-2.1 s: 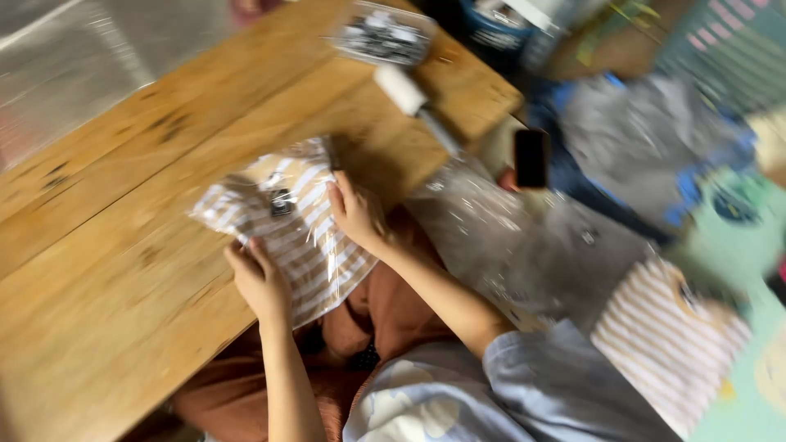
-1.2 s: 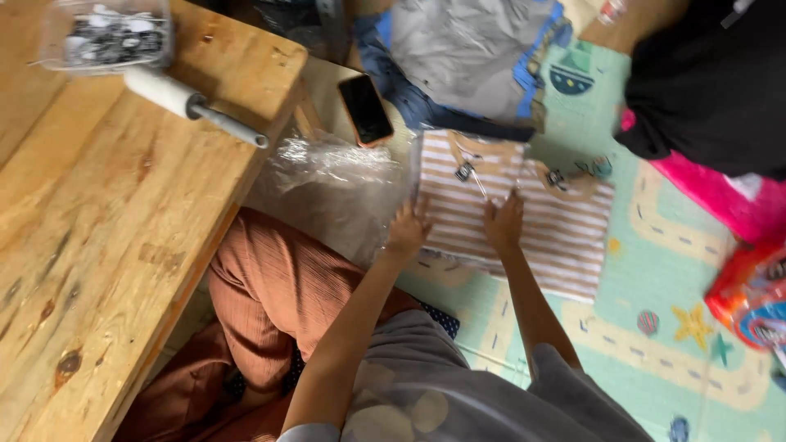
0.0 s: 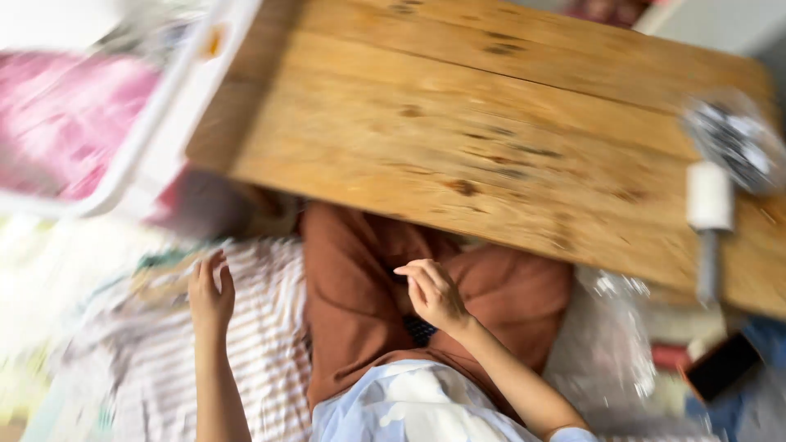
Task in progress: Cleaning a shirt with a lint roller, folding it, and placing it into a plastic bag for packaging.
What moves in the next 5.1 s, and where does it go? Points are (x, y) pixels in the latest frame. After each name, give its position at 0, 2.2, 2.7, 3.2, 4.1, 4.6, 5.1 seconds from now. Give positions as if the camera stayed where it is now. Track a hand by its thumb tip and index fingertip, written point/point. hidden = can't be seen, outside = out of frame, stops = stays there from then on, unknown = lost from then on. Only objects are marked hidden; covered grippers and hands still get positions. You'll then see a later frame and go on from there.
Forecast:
beige and white striped t-shirt: (239, 338) (563, 290) (554, 132) (540, 130) (546, 133) stops
white lint roller with gray handle: (710, 227) (710, 227) (710, 227) (710, 227) outside (552, 216) (654, 184)
left hand: (225, 271)/(222, 251) (598, 441)/(654, 338) (430, 137)/(426, 124) (397, 133)/(384, 105) (457, 170)/(438, 133) (465, 175)/(446, 138) (461, 175)/(443, 136)

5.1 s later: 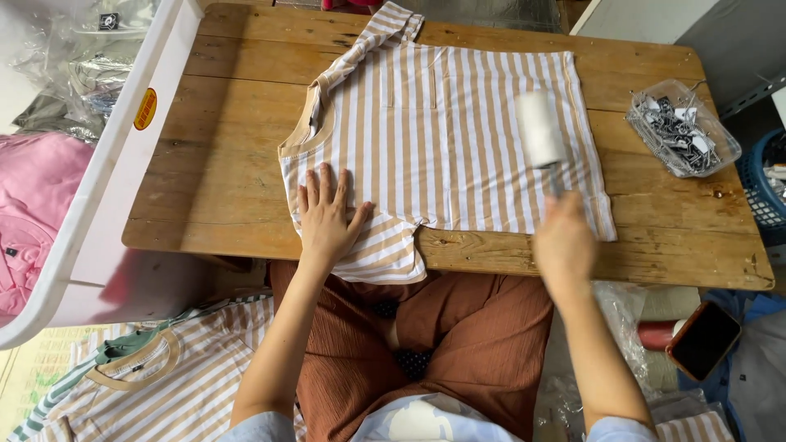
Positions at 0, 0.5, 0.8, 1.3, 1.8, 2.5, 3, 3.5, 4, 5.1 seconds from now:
beige and white striped t-shirt: (442, 141) (442, 141) (442, 141) (442, 141) (447, 158) (438, 143) stops
white lint roller with gray handle: (549, 162) (559, 99) (388, 100) (399, 24) (422, 52) (396, 28) (378, 52) (385, 80) (354, 253) (540, 132)
left hand: (371, 202)/(345, 167) (369, 205)/(341, 169) (367, 208)/(341, 172) (369, 192)/(341, 166) (354, 55)/(353, 44) (365, 103)/(341, 79) (315, 80)/(291, 55) (308, 89)/(298, 62) (314, 136)/(319, 111) (424, 180)/(407, 135)
right hand: (550, 199)/(564, 203) (557, 114)/(574, 120) (419, 104)/(428, 98) (432, 45)/(441, 49) (451, 76)/(459, 79) (413, 50)/(424, 48) (398, 74)/(412, 75) (408, 105)/(424, 104) (391, 261)/(399, 244) (547, 160)/(562, 160)

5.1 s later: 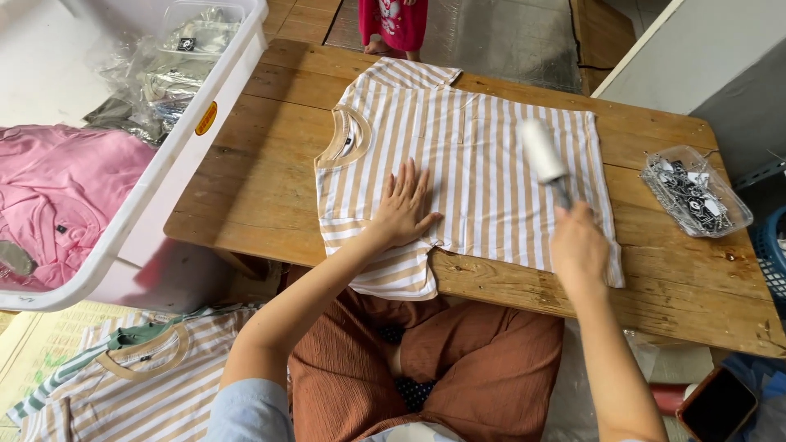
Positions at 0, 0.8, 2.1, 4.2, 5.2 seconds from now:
beige and white striped t-shirt: (464, 178) (464, 178) (464, 178) (475, 223) (466, 190)
white lint roller with gray handle: (555, 180) (446, 85) (519, 235) hidden (669, 274)
left hand: (442, 214)/(431, 171) (438, 222)/(426, 176) (441, 217)/(428, 173) (365, 119)/(373, 112) (404, 151)/(387, 118)
right hand: (560, 210)/(573, 211) (454, 101)/(464, 99) (539, 256)/(556, 256) (704, 206)/outside (561, 176)/(582, 156)

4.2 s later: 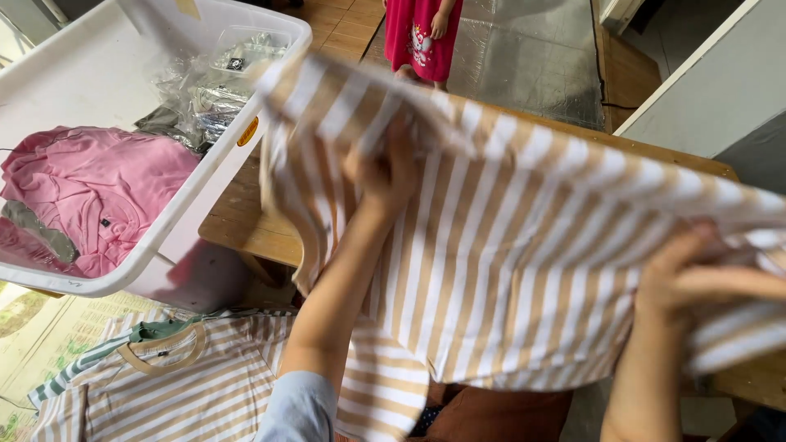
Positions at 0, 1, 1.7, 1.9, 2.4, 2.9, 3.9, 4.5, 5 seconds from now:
beige and white striped t-shirt: (491, 239) (481, 210) (468, 200) stops
white lint roller with gray handle: hidden (681, 304) (540, 254) (410, 261) (404, 234) (422, 170) (428, 105) (434, 110) (446, 160)
left hand: (398, 133)/(406, 127) (425, 168)/(411, 136) (340, 208)/(347, 187) (321, 202)/(338, 182) (284, 205)/(303, 168) (399, 244)/(388, 202) stops
right hand: (717, 237)/outside (576, 202)/(597, 184) (546, 286)/(553, 273) (426, 282)/(429, 264) (419, 257)/(422, 241) (435, 178)/(443, 172) (440, 111)/(440, 119) (447, 119)/(455, 118) (455, 174)/(468, 170)

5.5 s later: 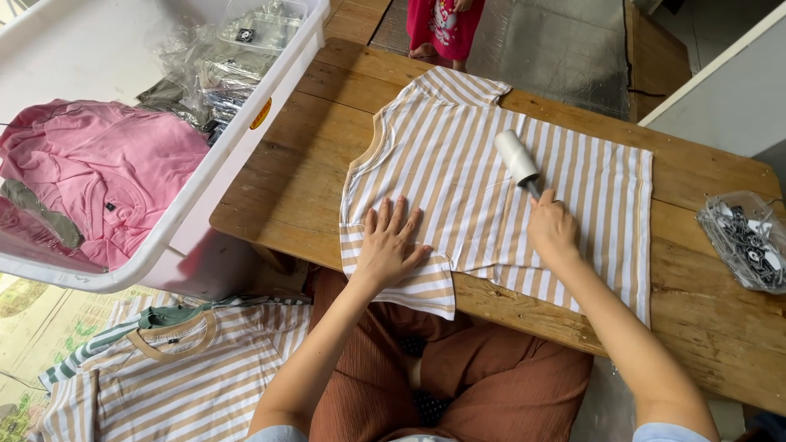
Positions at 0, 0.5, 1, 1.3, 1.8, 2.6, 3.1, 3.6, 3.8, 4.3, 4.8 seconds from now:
beige and white striped t-shirt: (494, 199) (494, 199) (494, 199) (494, 199) (494, 199) (494, 199) (498, 208) (505, 184) (502, 178) (504, 179) (504, 185)
white lint roller with gray handle: (528, 180) (524, 229) (658, 263) (507, 284) (624, 313) (711, 323) stops
left hand: (430, 246)/(420, 208) (431, 247)/(421, 209) (433, 247)/(423, 209) (432, 247)/(421, 208) (430, 246)/(419, 206) (349, 289)/(319, 277) (352, 309)/(361, 300) (387, 120)/(404, 120) (378, 140)/(366, 118) (357, 172)/(350, 162) (352, 176)/(360, 169)
right hand: (536, 192)/(554, 192) (535, 257)/(556, 254) (644, 282)/(663, 291) (517, 314)/(533, 318) (633, 347)/(637, 368) (641, 343)/(652, 317) (641, 344)/(623, 319) (662, 254)/(657, 245) (635, 268)/(630, 240) (635, 274)/(635, 256) (632, 278)/(632, 259)

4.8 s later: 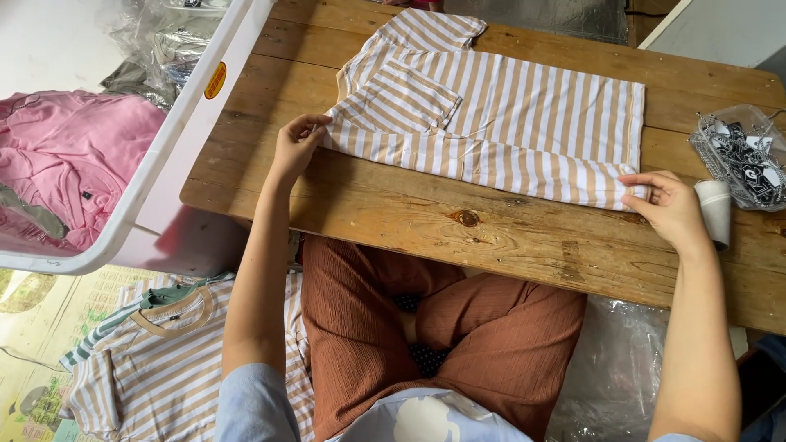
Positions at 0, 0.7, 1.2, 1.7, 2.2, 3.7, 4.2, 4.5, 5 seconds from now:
beige and white striped t-shirt: (485, 120) (483, 127) (483, 147) (481, 150) (481, 150) (481, 150) (480, 171) (478, 167) (473, 174)
left hand: (322, 130)/(329, 121) (322, 154)/(317, 149) (322, 173)/(318, 161) (400, 121)/(374, 80) (455, 214)/(471, 170) (396, 142)/(369, 104) (412, 50)/(399, 30) (408, 32)/(410, 24) (349, 122)/(358, 116)
right hand: (625, 202)/(624, 182) (622, 226)/(607, 212) (634, 252)/(617, 237) (628, 166)/(625, 147) (585, 136)/(583, 105) (625, 226)/(612, 179) (615, 115)/(608, 94) (631, 113)/(627, 104) (637, 186)/(633, 172)

